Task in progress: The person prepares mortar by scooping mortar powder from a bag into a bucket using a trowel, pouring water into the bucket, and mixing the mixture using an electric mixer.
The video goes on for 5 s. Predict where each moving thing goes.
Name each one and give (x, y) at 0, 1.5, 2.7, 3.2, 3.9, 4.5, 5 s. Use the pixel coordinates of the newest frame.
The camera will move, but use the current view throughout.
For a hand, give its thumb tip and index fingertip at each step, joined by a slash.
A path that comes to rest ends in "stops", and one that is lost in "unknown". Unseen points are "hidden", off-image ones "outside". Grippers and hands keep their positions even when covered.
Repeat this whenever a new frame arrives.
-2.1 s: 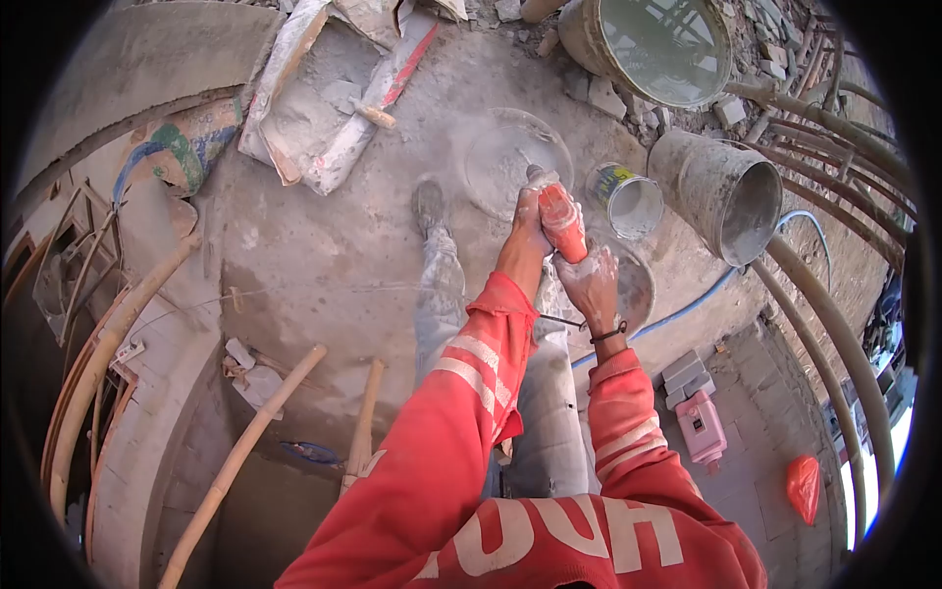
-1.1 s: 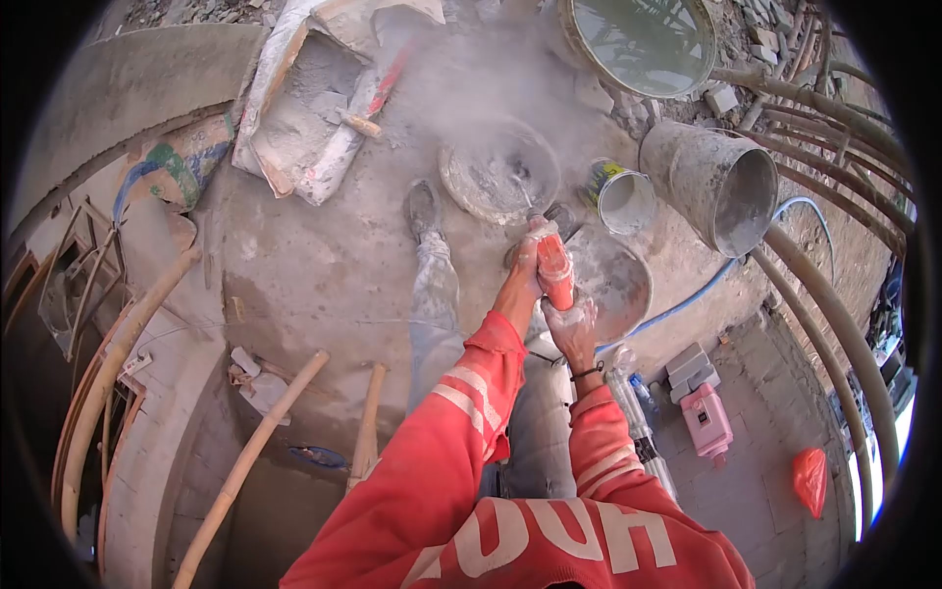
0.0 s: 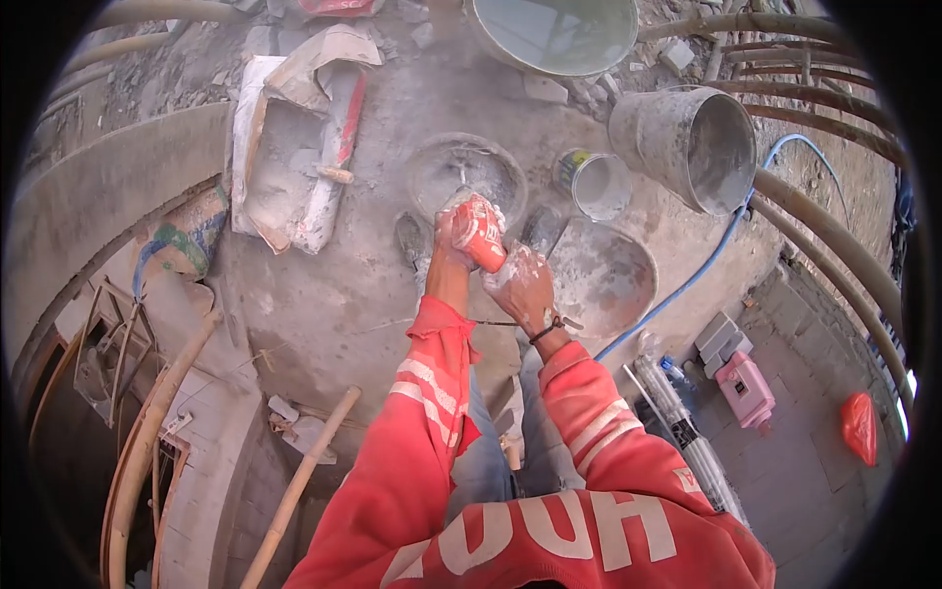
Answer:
red electric drill mixer: (475, 231) (469, 239) (481, 280) (492, 233) (514, 270) (480, 298) (473, 328)
small paint can with yellow-green label: (593, 181) (593, 181) (593, 181) (593, 181) (593, 181) (594, 182) (576, 209)
left hand: (466, 196)/(482, 200) (457, 207)/(471, 213) (472, 243)/(486, 253) (484, 197)/(492, 210) (508, 236)/(513, 245) (479, 280)/(491, 282) (477, 318)/(484, 310)
right hand: (490, 270)/(504, 251) (479, 281)/(493, 261) (484, 320)/(502, 307) (490, 275)/(509, 267) (503, 312)/(512, 308) (602, 211)/(601, 220) (608, 222)/(621, 220)

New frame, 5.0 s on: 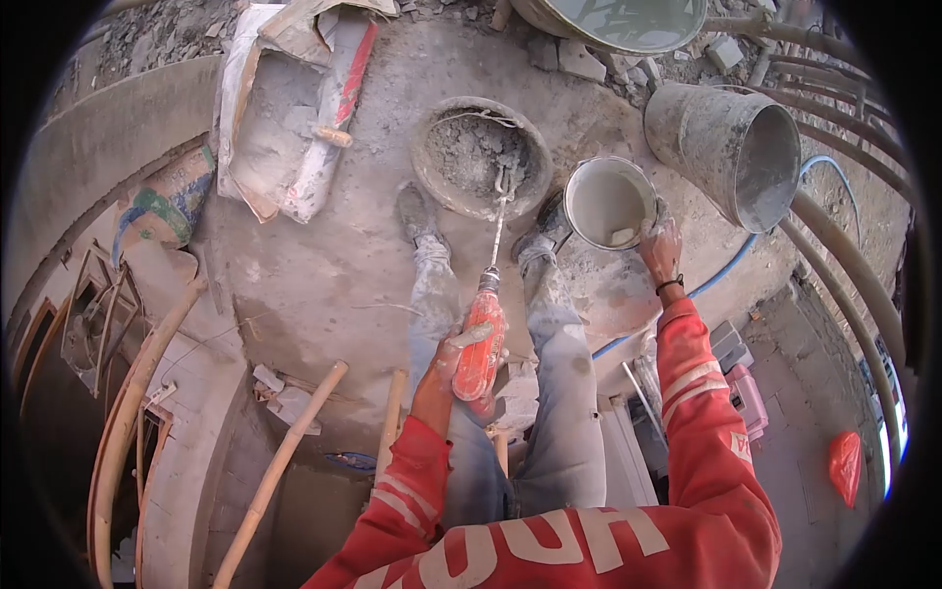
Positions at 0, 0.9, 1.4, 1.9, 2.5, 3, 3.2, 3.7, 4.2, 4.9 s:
red electric drill mixer: (480, 336) (448, 329) (482, 324) (552, 271) (555, 258) (495, 251) (461, 238) (493, 247) (447, 233) (493, 208)
small paint can with yellow-green label: (608, 203) (548, 214) (573, 212) (623, 174) stops
left hand: (486, 326)/(495, 313) (449, 316)/(466, 308) (490, 308)/(498, 304) (565, 247)/(558, 245) (570, 223)/(569, 231) (500, 213)/(505, 228) (473, 197)/(485, 212) (482, 215)/(501, 225) (435, 192)/(466, 195) (492, 163)/(514, 176)
right hand: (641, 223)/(655, 221) (582, 202)/(585, 192) (610, 226)/(617, 213) (641, 214)/(643, 205) (637, 427)/(647, 392) (460, 296)/(477, 304) (439, 291)/(465, 288) (492, 302)/(523, 270) (452, 293)/(481, 257) (500, 267)/(523, 253)

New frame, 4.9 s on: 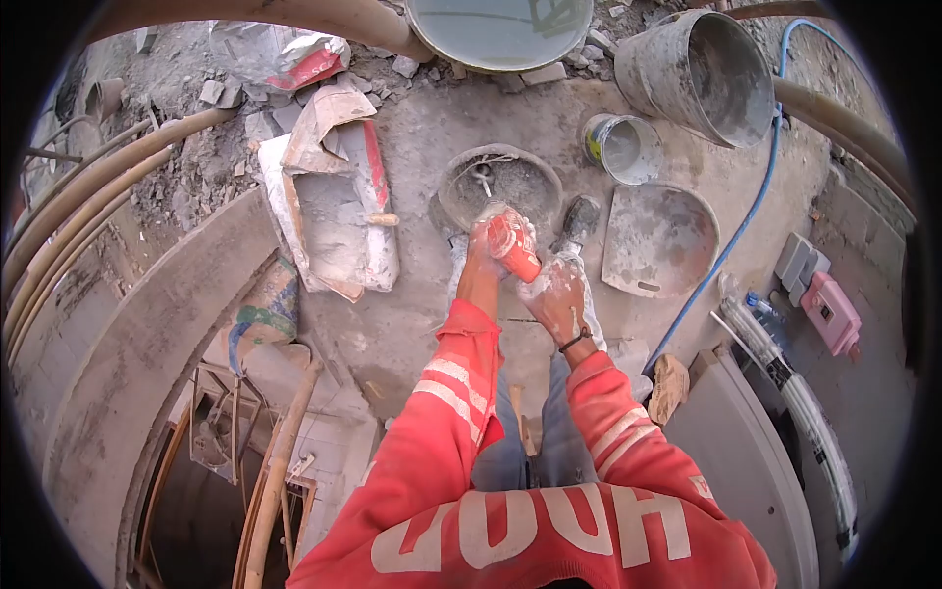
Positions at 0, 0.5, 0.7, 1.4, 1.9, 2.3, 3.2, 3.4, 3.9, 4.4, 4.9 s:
red electric drill mixer: (506, 241) (534, 246) (515, 239) (523, 244) (546, 261) (509, 270) (535, 252) (533, 254) (531, 259) (508, 266) (495, 240)
left hand: (493, 209)/(512, 211) (515, 206)/(532, 215) (505, 203)/(519, 216) (514, 207)/(526, 221) (535, 232)/(547, 245) (494, 237)/(508, 249) (518, 217)/(532, 229) (515, 228)/(529, 241) (515, 233)/(529, 245) (490, 244)/(506, 250) (483, 206)/(495, 212)
right hand: (526, 281)/(540, 264) (534, 284)/(554, 272) (523, 279)/(543, 268) (534, 285)/(550, 274) (544, 300)/(568, 282) (515, 310)/(535, 298) (531, 292)/(554, 279) (529, 293)/(550, 284) (528, 301)/(550, 296) (518, 306)/(536, 288) (503, 284)/(523, 274)

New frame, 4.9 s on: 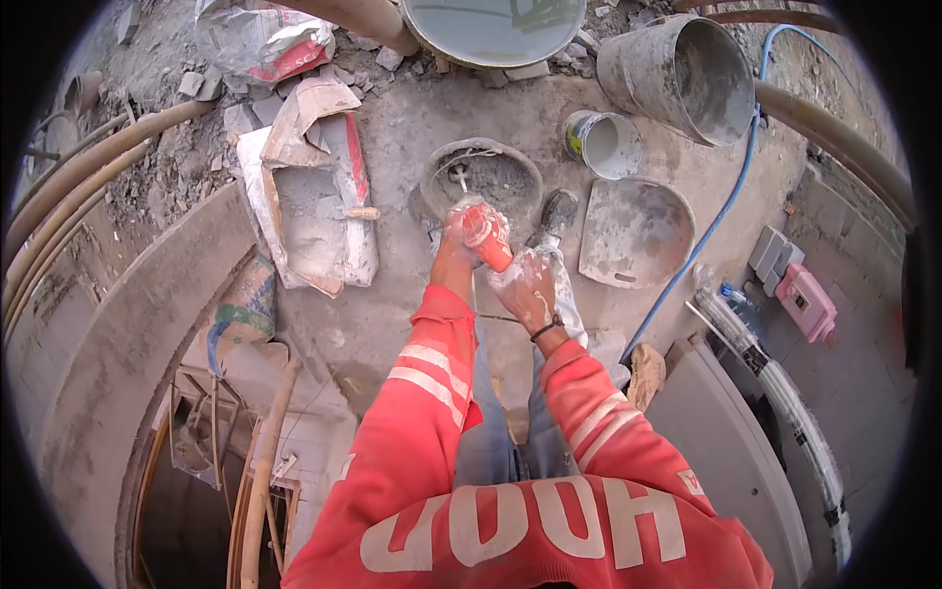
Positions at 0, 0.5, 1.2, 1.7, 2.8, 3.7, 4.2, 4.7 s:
red electric drill mixer: (483, 233) (506, 231) (524, 253) (506, 284) hidden hidden (517, 290) (516, 318)
small paint can with yellow-green label: (602, 143) (602, 143) (602, 143) (602, 143) (549, 216) (599, 141) (608, 129) (608, 129)
left hand: (470, 199)/(483, 205) (497, 194)/(505, 205) (513, 221)/(524, 230) (498, 256)/(509, 258) unknown
right hand: (491, 276)/(510, 266) (511, 264)/(529, 256) (523, 294)/(545, 272) (616, 203)/(618, 204) (584, 215)/(587, 194) (623, 168)/(624, 175) (612, 300)/(614, 294) (523, 384)/(542, 357)

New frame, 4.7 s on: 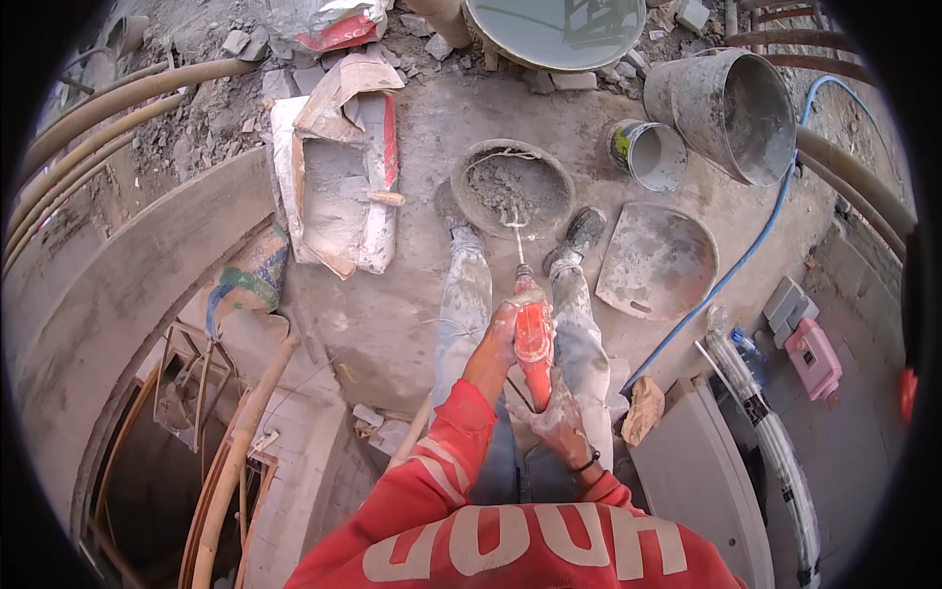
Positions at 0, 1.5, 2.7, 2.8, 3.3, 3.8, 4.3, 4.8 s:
red electric drill mixer: (531, 327) (492, 290) (446, 285) (444, 286) (456, 281) (436, 234) (506, 275) (540, 306)
wooden-handled trowel: (369, 194) (369, 194) (545, 188) (541, 163) (542, 230) (540, 234) (580, 222) (521, 223)
left hand: (535, 294)/(542, 299) (478, 261)/(500, 256) (442, 288)/(450, 276) (444, 286)/(452, 274) (459, 271)/(463, 264) (448, 218)/(451, 230) (522, 278)/(504, 268) (552, 308)/(542, 295)
right hand: (528, 397)/(552, 372) (512, 314)/(531, 276) (567, 235)/(560, 214) (565, 212)/(561, 199) (524, 254)/(536, 243) (529, 253)/(533, 245) (588, 257)/(594, 242) (517, 253)/(519, 249)

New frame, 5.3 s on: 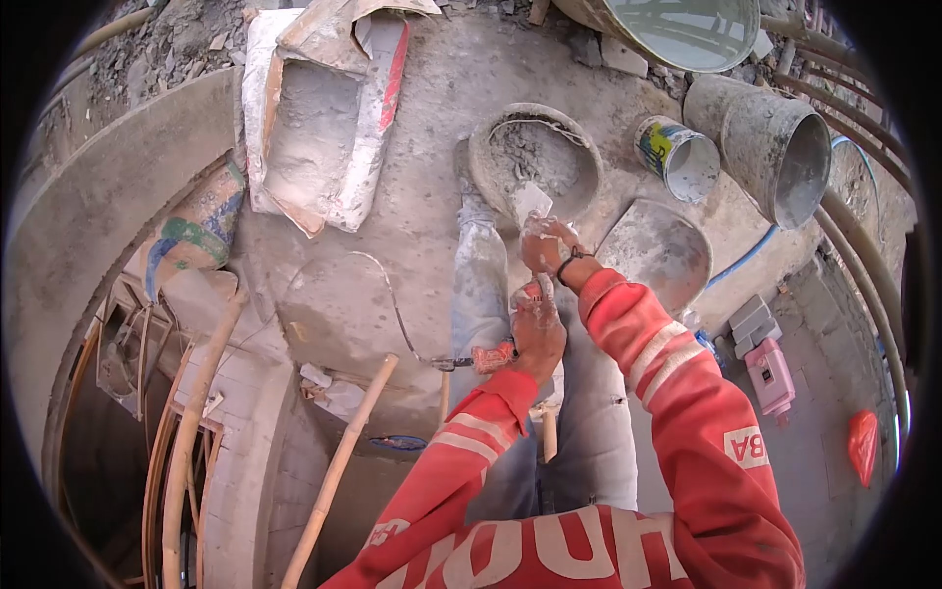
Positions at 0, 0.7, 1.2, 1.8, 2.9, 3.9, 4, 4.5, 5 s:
red electric drill mixer: (533, 303) (544, 297) (544, 301) (551, 300) (541, 298) (544, 301) (547, 294) (544, 295) (537, 282)
wooden-handled trowel: (533, 211) (529, 202) (527, 206) (532, 215) (519, 207) (555, 189) (548, 193) (529, 139) (569, 147)
left hand: (552, 316)/(540, 287) (569, 326)/(568, 300) (571, 316)/(567, 307) (570, 322)/(557, 296) (558, 324)/(549, 284) (563, 329)/(550, 310) (566, 324)/(549, 304) (569, 320)/(530, 278) (556, 317)/(527, 284)
right hand: (531, 242)/(529, 240) (512, 228)/(521, 227) (517, 228)/(522, 230) (526, 245)/(536, 247) (520, 230)/(521, 227) (580, 204)/(565, 206) (569, 218)/(556, 223) (561, 187)/(563, 157) (554, 216)/(571, 198)

